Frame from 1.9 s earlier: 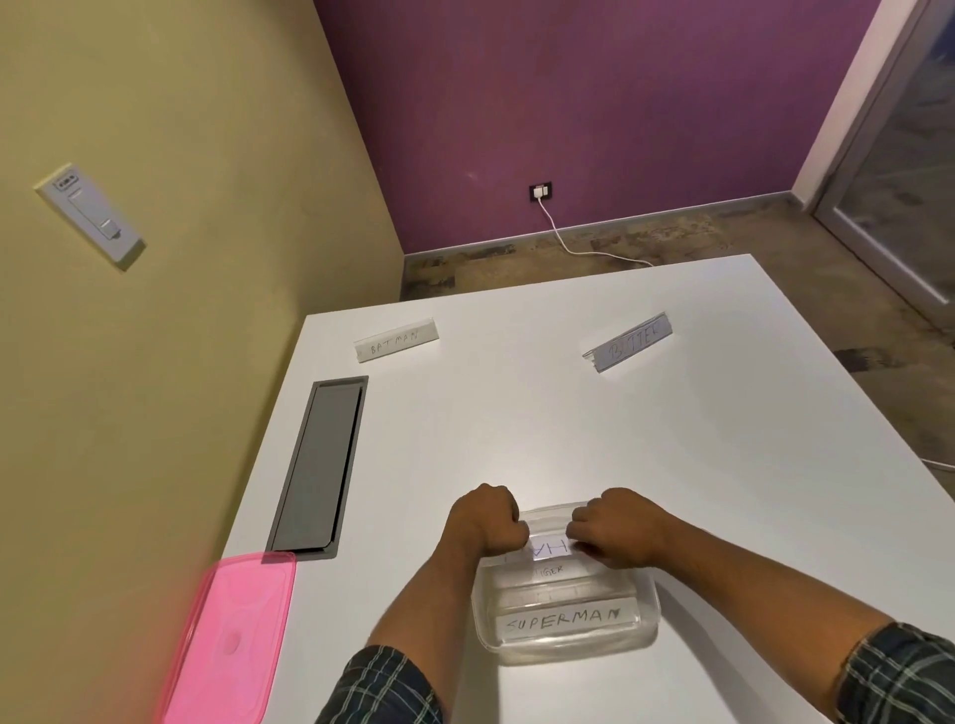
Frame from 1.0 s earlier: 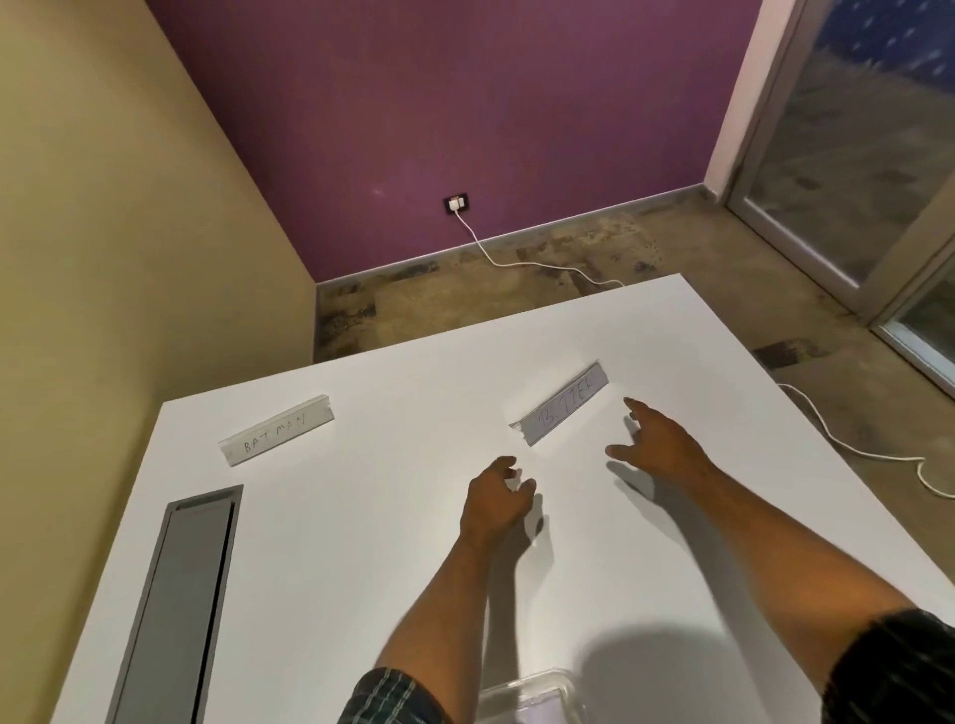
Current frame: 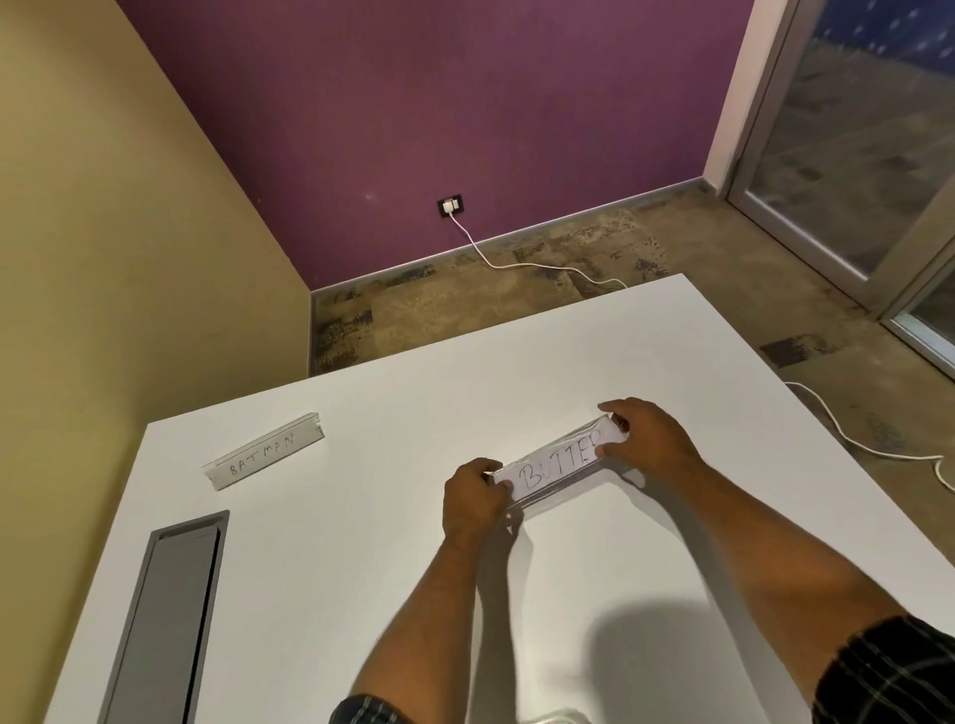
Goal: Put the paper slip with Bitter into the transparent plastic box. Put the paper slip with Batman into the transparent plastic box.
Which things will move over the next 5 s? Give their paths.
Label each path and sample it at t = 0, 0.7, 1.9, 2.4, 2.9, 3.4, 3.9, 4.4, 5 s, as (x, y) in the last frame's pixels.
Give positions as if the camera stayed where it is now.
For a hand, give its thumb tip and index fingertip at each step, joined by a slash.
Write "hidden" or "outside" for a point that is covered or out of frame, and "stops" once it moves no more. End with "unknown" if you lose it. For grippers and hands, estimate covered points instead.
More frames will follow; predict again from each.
paper slip labeled Bitter: (558, 460) (538, 660) outside outside outside stops
paper slip labeled Batman: (264, 451) (264, 451) (264, 451) (264, 451) (264, 451) (264, 451) (264, 451) (263, 471) (345, 622)
left hand: (504, 494)/(503, 477) outside/(442, 678) outside outside outside (223, 574)/(206, 550) (227, 494)/(182, 480) (217, 503)/(198, 491) (266, 686)/(258, 645)
right hand: (601, 461)/(602, 415) (632, 686)/(616, 628) outside outside (391, 711)/(417, 685) (320, 555)/(331, 495) (275, 478)/(318, 420) (298, 479)/(314, 433) (398, 633)/(393, 570)

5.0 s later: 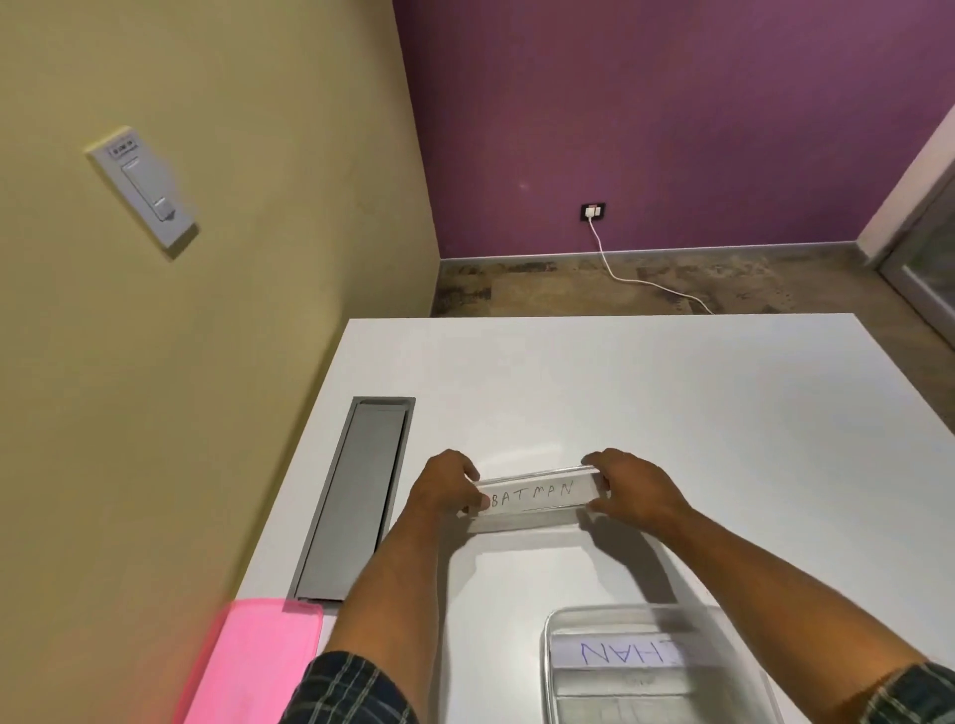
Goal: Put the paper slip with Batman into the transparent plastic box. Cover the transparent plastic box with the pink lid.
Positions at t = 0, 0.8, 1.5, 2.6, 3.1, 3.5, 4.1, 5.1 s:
paper slip labeled Batman: (536, 493) (677, 704) (667, 692) (682, 720) outside stops
pink plastic lid: (254, 667) (254, 667) (254, 667) (254, 667) (254, 667) (254, 667) (259, 693) (263, 709)
left hand: (482, 512)/(472, 486) (592, 697)/(582, 690) (568, 666)/(566, 649) (588, 667)/(567, 655) (479, 649)/(459, 630) (337, 698)/(269, 668) outside outside
right hand: (592, 508)/(588, 464) (752, 712)/(739, 651) (755, 709)/(745, 660) (727, 686)/(754, 673) (586, 624)/(587, 585) (443, 645)/(426, 586) (296, 698)/(279, 626) (305, 665)/(310, 629)

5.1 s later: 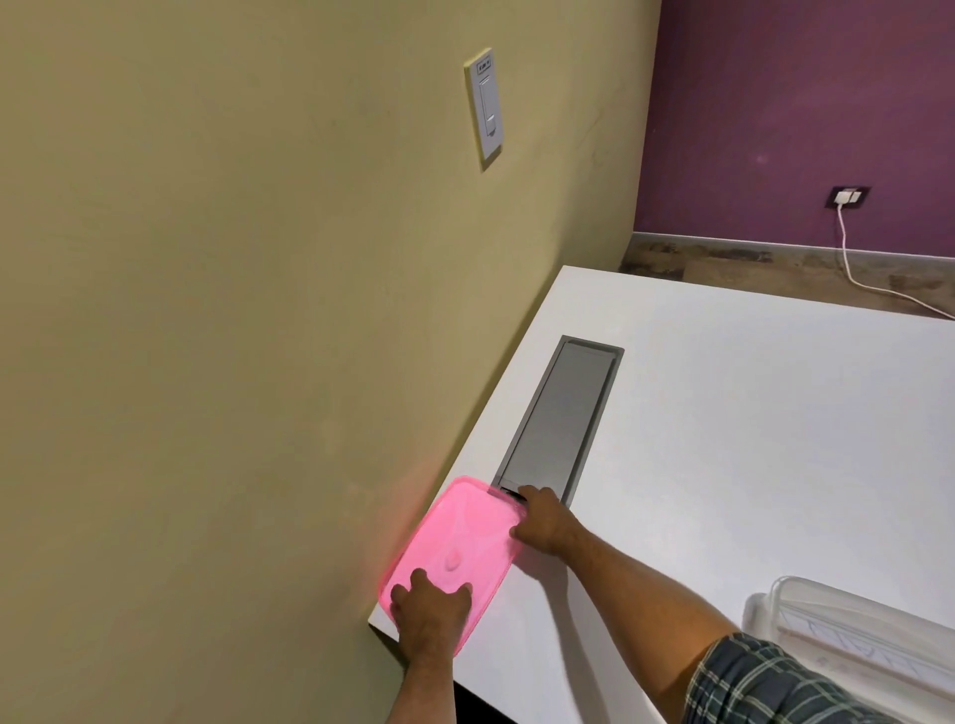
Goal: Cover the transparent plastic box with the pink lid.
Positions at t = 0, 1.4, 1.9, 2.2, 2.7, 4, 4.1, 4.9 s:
pink plastic lid: (454, 563) (849, 556) (913, 679) (923, 706) (913, 709) (928, 678) stops
left hand: (468, 587)/(422, 578) (731, 550)/(715, 564) (808, 640)/(761, 644) (821, 661)/(776, 657) (804, 666)/(774, 669) (820, 712)/(786, 569) (808, 704)/(781, 562) (787, 683)/(780, 549)
right hand: (515, 535)/(517, 511) outside outside outside outside outside outside outside

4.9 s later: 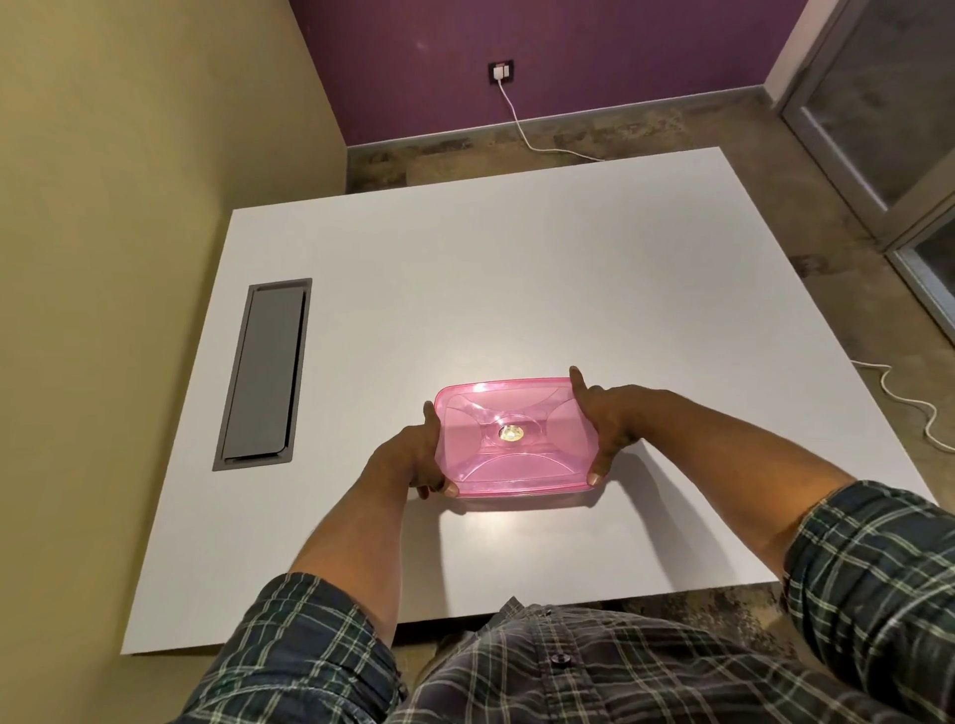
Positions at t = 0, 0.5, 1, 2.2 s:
left hand: (439, 486)/(424, 397) (437, 488)/(424, 396) (442, 502)/(433, 406) (455, 493)/(442, 387)
right hand: (590, 489)/(574, 363) (590, 488)/(570, 369) (569, 376)/(579, 389) (574, 375)/(588, 379)

